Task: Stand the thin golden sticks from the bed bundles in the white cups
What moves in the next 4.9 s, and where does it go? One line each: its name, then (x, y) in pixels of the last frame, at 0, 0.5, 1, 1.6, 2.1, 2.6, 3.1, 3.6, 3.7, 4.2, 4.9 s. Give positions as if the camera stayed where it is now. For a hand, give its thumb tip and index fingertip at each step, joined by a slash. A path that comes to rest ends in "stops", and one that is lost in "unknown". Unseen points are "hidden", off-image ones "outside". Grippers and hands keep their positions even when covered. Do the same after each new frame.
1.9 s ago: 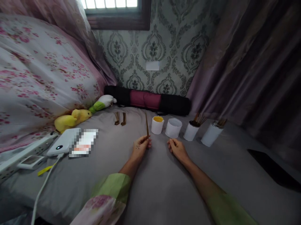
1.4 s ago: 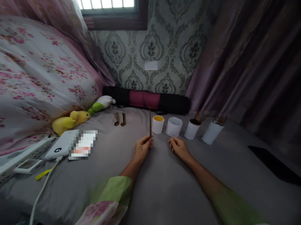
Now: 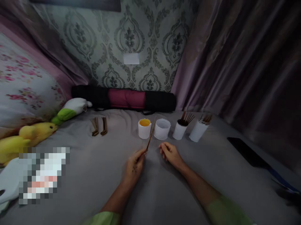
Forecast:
thin golden stick: (151, 134) (154, 137) (155, 137) (158, 144) (161, 148) (160, 149) (163, 146) (162, 148) (162, 148) (164, 147) (165, 147)
left hand: (145, 155)/(149, 149) (146, 156)/(150, 149) (146, 157)/(151, 151) (148, 158)/(153, 153) (149, 160)/(154, 155) (148, 161)/(154, 155) (148, 159)/(153, 155) (147, 156)/(150, 154) (147, 156)/(149, 154) (150, 155)/(151, 155) (153, 159)/(156, 158)
right hand: (162, 144)/(159, 148) (161, 142)/(159, 147) (161, 143)/(159, 148) (166, 143)/(161, 147) (167, 143)/(162, 145) (166, 143)/(162, 145) (166, 143)/(162, 146) (166, 143)/(163, 146) (167, 143)/(163, 146) (169, 142)/(165, 145) (170, 141)/(166, 145)

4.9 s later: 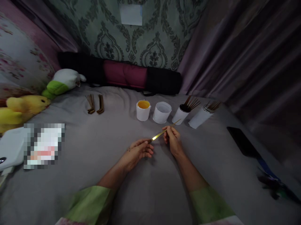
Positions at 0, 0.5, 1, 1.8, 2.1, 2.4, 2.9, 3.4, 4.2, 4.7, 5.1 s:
thin golden stick: (163, 132) (162, 133) (163, 132) (163, 133) (163, 133) (163, 133) (164, 133) (163, 135) (171, 132) (193, 120) (205, 108)
right hand: (169, 127)/(164, 130) (168, 128)/(163, 131) (168, 128)/(163, 130) (175, 125)/(169, 127) (177, 125)/(171, 126) (178, 125)/(173, 126) (180, 125)/(176, 126) (180, 126)/(176, 127) (193, 122)/(189, 124) (223, 109)/(215, 112) (243, 93)/(233, 99)

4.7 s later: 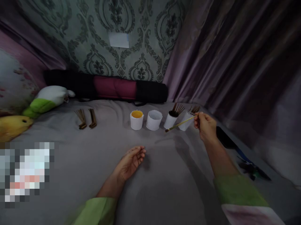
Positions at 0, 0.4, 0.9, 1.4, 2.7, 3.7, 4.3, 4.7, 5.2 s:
thin golden stick: (181, 123) (188, 112) (189, 103) (185, 104) (179, 110) (178, 110) (180, 111) hidden hidden
right hand: (201, 111)/(196, 114) (211, 98)/(206, 103) (208, 89)/(202, 92) (198, 91)/(193, 94) (183, 102)/(180, 103) (182, 105)/(181, 106) (185, 107)/(183, 108) (185, 107)/(183, 108) (188, 105)/(186, 106)

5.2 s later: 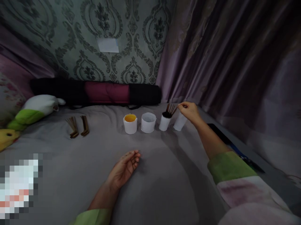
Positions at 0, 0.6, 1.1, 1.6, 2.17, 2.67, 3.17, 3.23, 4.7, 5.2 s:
left hand: (135, 153)/(138, 152) (135, 154)/(137, 152) (134, 153)/(137, 152) (133, 151)/(136, 151) (134, 151)/(137, 151) (124, 143)/(125, 142) (106, 132)/(106, 133) (104, 131)/(104, 132) (80, 131)/(81, 130) (81, 131)/(83, 130)
right hand: (179, 105)/(177, 106) (184, 101)/(182, 103) (179, 105)/(178, 107) (160, 123)/(160, 126) (146, 135)/(146, 139) (148, 136)/(147, 142) stops

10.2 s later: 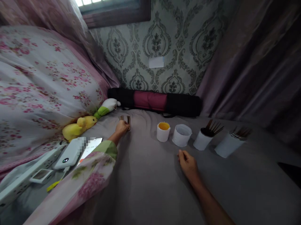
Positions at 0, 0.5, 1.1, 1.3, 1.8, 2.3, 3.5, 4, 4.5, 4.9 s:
thin golden stick: hidden (128, 121) (129, 122) (129, 122) (130, 123) (131, 125) (145, 135) (149, 137) (150, 137) (151, 136)
left hand: (129, 126)/(129, 126) (130, 125)/(130, 126) (132, 126)/(131, 125) (132, 127)/(132, 126) (133, 130)/(133, 128) (135, 132)/(136, 131) (151, 144)/(151, 143) (154, 147)/(155, 146) (156, 151)/(157, 148) (155, 152)/(156, 148)

